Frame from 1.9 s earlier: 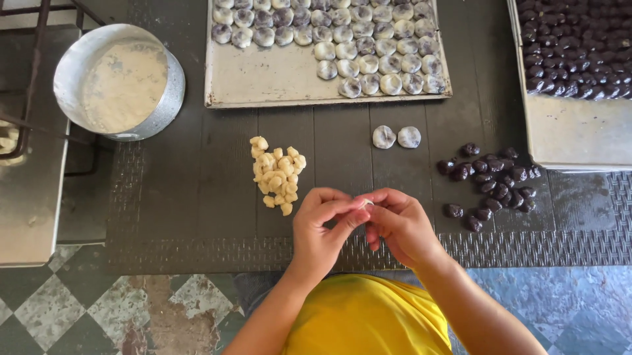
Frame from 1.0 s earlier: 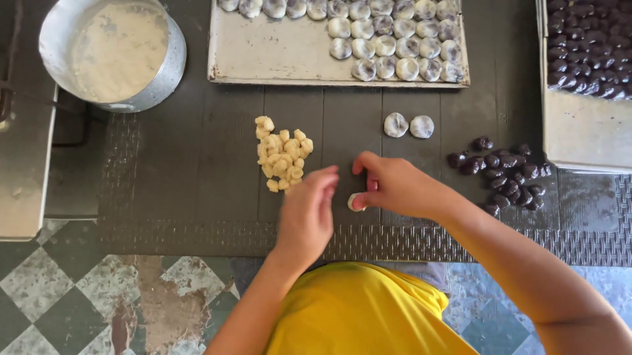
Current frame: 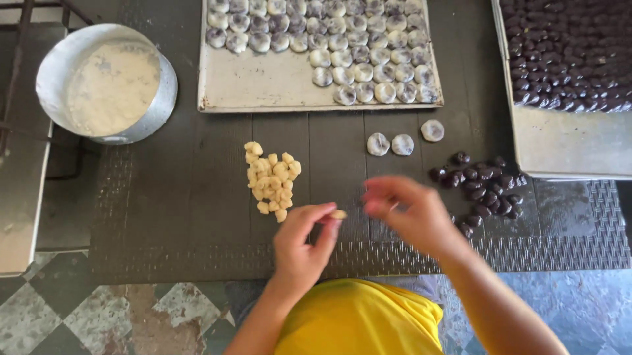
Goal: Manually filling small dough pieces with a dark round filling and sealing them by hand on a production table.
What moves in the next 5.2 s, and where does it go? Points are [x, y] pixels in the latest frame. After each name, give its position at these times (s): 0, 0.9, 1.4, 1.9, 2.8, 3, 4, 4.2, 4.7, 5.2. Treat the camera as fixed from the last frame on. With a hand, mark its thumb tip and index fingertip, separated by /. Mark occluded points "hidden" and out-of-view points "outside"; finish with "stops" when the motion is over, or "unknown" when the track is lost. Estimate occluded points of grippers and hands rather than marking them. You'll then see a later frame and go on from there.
pale dough piece: [338, 214] [355, 215] [353, 215] [348, 217] [349, 212] [347, 214] [347, 198] [341, 144] stops
dark round filling: hidden hidden [382, 202] [352, 223] [352, 218] [348, 220] hidden hidden hidden hidden
pale dough piece: hidden hidden hidden hidden hidden hidden [264, 210] [282, 215] [351, 224] [353, 227]
left hand: [337, 221]/[334, 208] [360, 244]/[356, 214] [350, 212]/[348, 210] [352, 224]/[348, 203] [353, 221]/[349, 212] [350, 222]/[347, 220] [267, 214]/[264, 207] [285, 219]/[284, 209] [357, 258]/[349, 216] [362, 252]/[354, 227]
right hand: [368, 207]/[366, 185] [437, 179]/[435, 175] [380, 209]/[381, 197] [351, 225]/[355, 214] [355, 222]/[353, 211] [351, 221]/[350, 206] [345, 205]/[344, 198] [333, 174]/[339, 166] [355, 258]/[353, 227] [458, 158]/[466, 154]

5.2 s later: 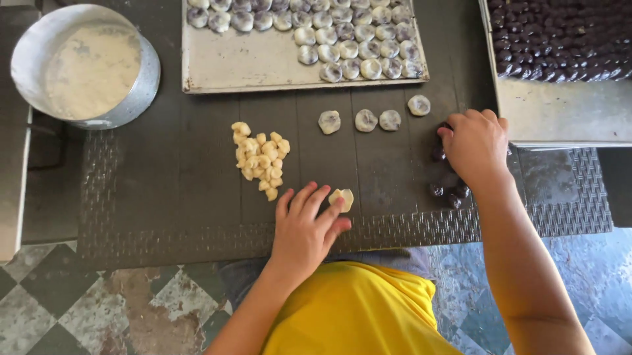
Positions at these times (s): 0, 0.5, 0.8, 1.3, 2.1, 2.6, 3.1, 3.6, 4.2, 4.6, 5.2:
pale dough piece: [342, 200] [341, 198] [338, 204] [346, 185] [339, 200] [340, 203] [379, 146] stops
dark round filling: [443, 128] [341, 203] [345, 204] hidden hidden hidden hidden hidden hidden hidden hidden
pale dough piece: hidden hidden hidden [270, 191] [270, 191] [268, 192] [332, 197] [339, 201] [341, 198] [335, 200] [348, 192]
dark round filling: [436, 189] [436, 189] [436, 189] [436, 189] [436, 189] [436, 189] [436, 189] [436, 189] [357, 191] [341, 204] hidden
left hand: [352, 224]/[343, 201] [336, 196]/[333, 194] [338, 208]/[335, 200] [347, 192]/[342, 178] [318, 197]/[330, 176] [276, 197]/[266, 195] [330, 205]/[328, 191] [348, 222]/[338, 187] [336, 195]/[334, 194] [337, 202]/[334, 189] [347, 197]/[341, 184]
right hand: [443, 132]/[452, 127] [345, 216]/[344, 208] [337, 207]/[341, 197] [347, 192]/[349, 186] [337, 190]/[337, 170] [334, 206]/[339, 193] [339, 204]/[340, 187] [342, 217]/[338, 187] [356, 197]/[361, 183] [337, 202]/[337, 187] [346, 195]/[344, 189]

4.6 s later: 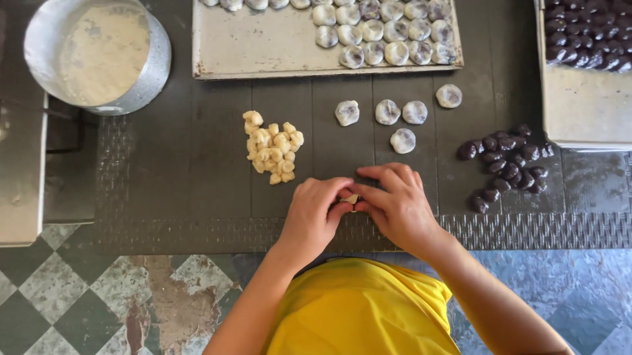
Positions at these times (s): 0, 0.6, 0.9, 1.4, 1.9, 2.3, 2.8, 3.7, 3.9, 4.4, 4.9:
pale dough piece: [351, 199] [365, 192] [359, 204] [352, 202] [352, 204] [366, 134] stops
pale dough piece: hidden hidden hidden hidden [289, 177] [282, 175] [357, 196] [349, 203] stops
dark round filling: hidden hidden hidden hidden hidden hidden hidden [470, 145] [467, 150] [348, 209] [350, 206]
left hand: [353, 203]/[350, 189] [363, 201]/[358, 187] [357, 202]/[353, 195] [340, 203]/[348, 174] [290, 182]/[278, 180] [271, 182]/[267, 187] [316, 213]/[320, 198] [352, 229]/[348, 207] [348, 206]/[343, 194] [346, 215]/[344, 206] [339, 221]/[336, 197]
right hand: [353, 202]/[353, 187] [363, 195]/[361, 189] [357, 209]/[357, 195] [354, 201]/[356, 186] [342, 209]/[348, 195] [345, 174]/[351, 159] [355, 204]/[340, 181] [471, 150]/[468, 134] [464, 155]/[473, 142] [353, 212]/[352, 201] [354, 208]/[354, 196]

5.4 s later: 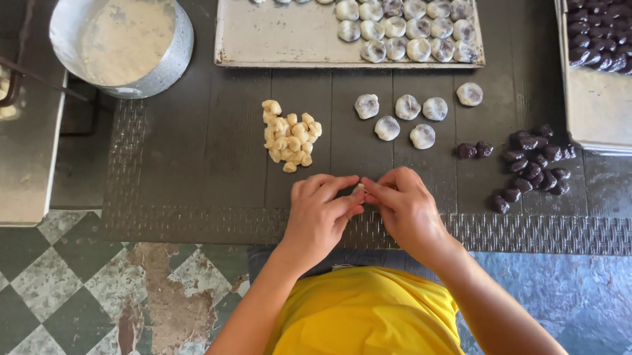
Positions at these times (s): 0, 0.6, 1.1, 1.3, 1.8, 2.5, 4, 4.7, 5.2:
pale dough piece: [359, 190] [363, 200] [362, 145] [351, 140] stops
pale dough piece: [289, 168] [289, 168] [319, 188] [346, 186] [361, 199] [372, 194] [381, 192] [382, 195] [362, 153]
dark round filling: [466, 151] [466, 151] [466, 151] [466, 151] [466, 151] [406, 187] hidden hidden hidden
left hand: [365, 205]/[363, 198] [304, 169]/[288, 164] [318, 197]/[314, 187] [347, 196]/[337, 177] [368, 234]/[360, 193] [361, 199]/[359, 193] [383, 222]/[384, 210] [326, 177]/[314, 169] [290, 162]/[292, 161]
right hand: [380, 191]/[365, 179] [360, 209]/[370, 176] [361, 157]/[365, 159] [342, 192]/[345, 180] [375, 226]/[363, 194] [407, 202]/[406, 179] [393, 200]/[384, 188] [386, 198]/[389, 185] [366, 175]/[366, 165]

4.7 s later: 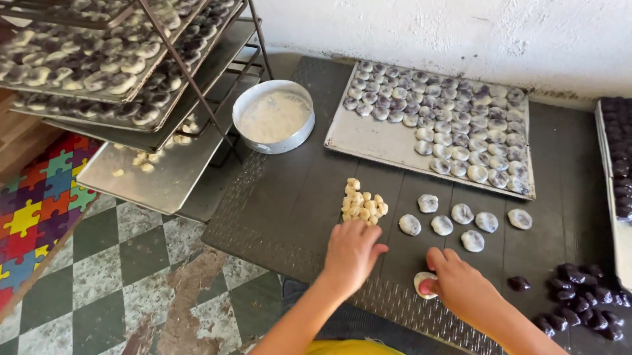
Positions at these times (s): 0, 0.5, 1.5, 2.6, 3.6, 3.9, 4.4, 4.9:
pale dough piece: [425, 285] [417, 239] [397, 208] stops
pale dough piece: hidden [362, 222] [426, 280] [430, 276] [419, 265] [423, 271] [420, 276] [451, 201]
dark round filling: [518, 283] [518, 283] [518, 283] [425, 283] hidden hidden hidden hidden
left hand: [385, 246]/[376, 237] [363, 225]/[364, 224] [424, 308]/[426, 267] [422, 285]/[426, 278] [416, 274]/[418, 275] [416, 272]/[420, 267] [385, 209]/[385, 205] [417, 251]/[417, 241]
right hand: [430, 284]/[435, 273] [420, 252]/[422, 243] [429, 306]/[429, 269] [435, 281]/[435, 255] [427, 274]/[423, 263] [427, 273]/[429, 264] [418, 276]/[424, 262] [434, 247]/[437, 237]

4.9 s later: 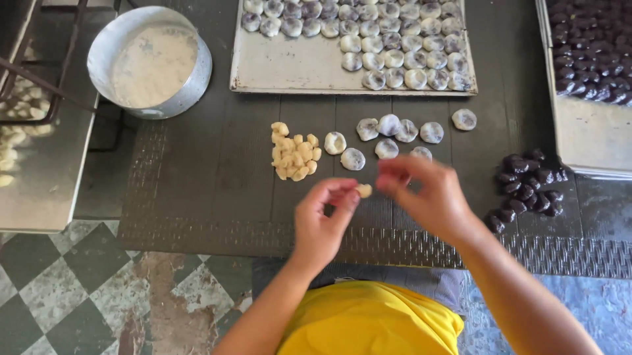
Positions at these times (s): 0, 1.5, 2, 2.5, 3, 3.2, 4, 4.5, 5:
pale dough piece: [363, 190] [371, 203] [365, 205] [371, 215] [383, 207] [382, 203] [371, 211] [373, 219] [463, 149]
dark round filling: hidden [410, 206] [368, 212] [375, 212] [382, 211] hidden hidden hidden hidden
left hand: [361, 194]/[359, 182] [379, 217]/[377, 191] [369, 223]/[364, 200] [372, 220]/[367, 212] [377, 219]/[372, 194] [394, 215]/[387, 189] [355, 199]/[359, 190] [326, 160]/[324, 148] [366, 202]/[371, 188]
right hand: [379, 182]/[380, 170] [404, 213]/[409, 195] [368, 213]/[369, 193] [365, 224]/[367, 208] [383, 212]/[385, 201] [385, 201]/[383, 197] [367, 209]/[376, 181] [367, 222]/[374, 211] [413, 191]/[410, 183]

